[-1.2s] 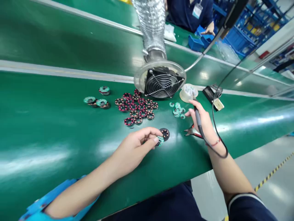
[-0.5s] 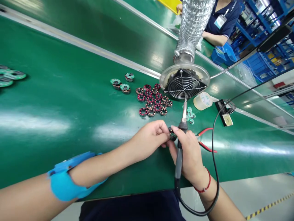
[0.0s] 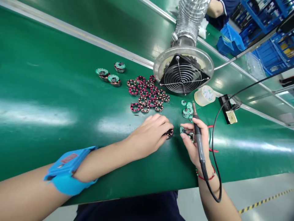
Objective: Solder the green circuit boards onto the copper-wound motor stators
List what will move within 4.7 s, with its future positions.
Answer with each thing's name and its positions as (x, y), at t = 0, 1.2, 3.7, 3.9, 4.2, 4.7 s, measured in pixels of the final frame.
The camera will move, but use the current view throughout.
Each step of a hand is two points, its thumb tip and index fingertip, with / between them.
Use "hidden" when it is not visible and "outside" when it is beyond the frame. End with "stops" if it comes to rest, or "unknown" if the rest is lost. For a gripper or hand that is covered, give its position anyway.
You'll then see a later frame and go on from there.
soldering iron: (199, 138) (184, 137) hidden (201, 153) (187, 144) (179, 138)
round green circuit board: (183, 130) (169, 132) stops
left hand: (165, 133)/(170, 132) (165, 129)/(163, 133) (161, 126)/(159, 129) (161, 126)/(159, 129) (162, 126)/(159, 130) (160, 133)/(158, 134)
right hand: (183, 134)/(191, 121) (169, 135)/(174, 119) unknown

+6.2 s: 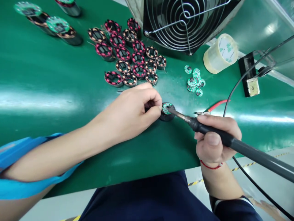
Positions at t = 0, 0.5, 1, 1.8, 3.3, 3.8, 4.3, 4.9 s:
soldering iron: hidden hidden (224, 132) (182, 121) (226, 133) (227, 135) (228, 137) (191, 120)
left hand: (157, 106)/(155, 113) (156, 106)/(154, 114) (156, 106)/(155, 113) (160, 110)/(158, 112) (157, 108)/(157, 115) (159, 109)/(157, 115) (159, 108)/(158, 115) (164, 114)/(167, 108)

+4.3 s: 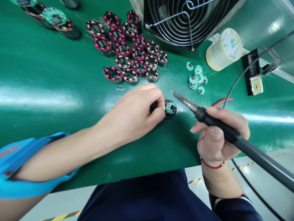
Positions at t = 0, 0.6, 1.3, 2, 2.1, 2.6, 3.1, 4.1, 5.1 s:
soldering iron: (232, 136) (192, 117) (198, 120) (192, 127) (190, 126) (203, 122) (203, 122) (187, 120) (185, 125)
round green circuit board: (170, 108) (173, 110) (179, 111) (170, 113) (170, 110) (48, 38) (44, 32) (34, 19) (34, 19)
copper-wound stator: (170, 112) (167, 108) (166, 105) (171, 115) (171, 113) (50, 43) (47, 38) (42, 27) (42, 27)
pink-wound stator: (103, 44) (103, 44) (103, 44) (103, 44) (103, 44) (103, 44) (105, 45) (168, 116) (171, 114)
left hand: (159, 106)/(158, 112) (165, 112)/(168, 106) (169, 110)/(168, 107) (177, 109)/(180, 107) (176, 111)/(179, 108) (67, 40)/(65, 42) (110, 53)/(114, 59) (165, 110)/(157, 114) (162, 106)/(156, 116)
right hand: (204, 131)/(197, 105) (173, 116)/(177, 92) (176, 116)/(186, 98) (173, 118)/(178, 98) (173, 117)/(174, 97) (182, 115)/(199, 91) (182, 115)/(195, 93) (163, 123)/(173, 94) (169, 118)/(171, 96)

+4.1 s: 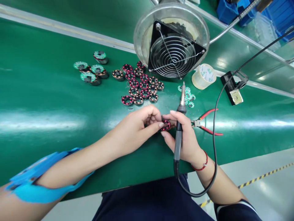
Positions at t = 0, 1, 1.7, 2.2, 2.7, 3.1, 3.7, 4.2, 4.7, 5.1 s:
soldering iron: (179, 128) (178, 131) (186, 128) (181, 127) (198, 109) (191, 102) (196, 104) (182, 127) (195, 123) (178, 125)
pink-wound stator: (165, 125) (168, 124) (170, 119) (165, 121) (165, 121) (166, 122) (166, 121) (164, 123) (166, 121) (164, 124)
round green circuit board: hidden hidden hidden hidden (190, 104) (186, 99) (184, 101) (162, 120) (177, 116) (165, 122)
left hand: (163, 122)/(157, 125) (161, 119)/(157, 127) (150, 109)/(142, 114) (151, 111)/(146, 113) (163, 125)/(168, 120) (163, 125)/(168, 119) (151, 124)/(166, 110) (161, 116)/(154, 127) (161, 128)/(169, 117) (158, 124)/(166, 118)
right hand: (162, 132)/(167, 111) (166, 128)/(166, 112) (168, 124)/(174, 111) (170, 126)/(168, 111) (190, 111)/(192, 96) (184, 103)/(184, 89) (184, 104)/(188, 91) (163, 127)/(166, 110) (177, 121)/(185, 102) (167, 126)/(165, 110)

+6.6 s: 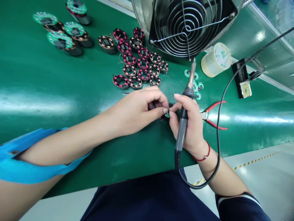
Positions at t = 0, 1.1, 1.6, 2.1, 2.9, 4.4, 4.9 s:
soldering iron: (184, 115) hidden hidden (215, 143) (183, 122) hidden hidden
left hand: (165, 107)/(163, 112) (163, 108)/(159, 113) (162, 108)/(160, 112) (162, 108)/(161, 112) (162, 113)/(161, 115) (162, 107)/(157, 113) (162, 106)/(158, 113)

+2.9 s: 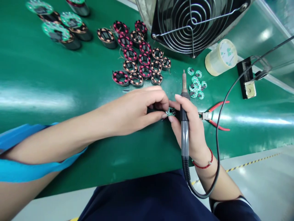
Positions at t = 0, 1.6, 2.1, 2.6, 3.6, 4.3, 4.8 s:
left hand: (163, 112)/(162, 114) (163, 106)/(158, 112) (163, 105)/(159, 112) (164, 105)/(158, 112) (157, 104)/(165, 117) (142, 114)/(153, 117) (149, 108)/(160, 119)

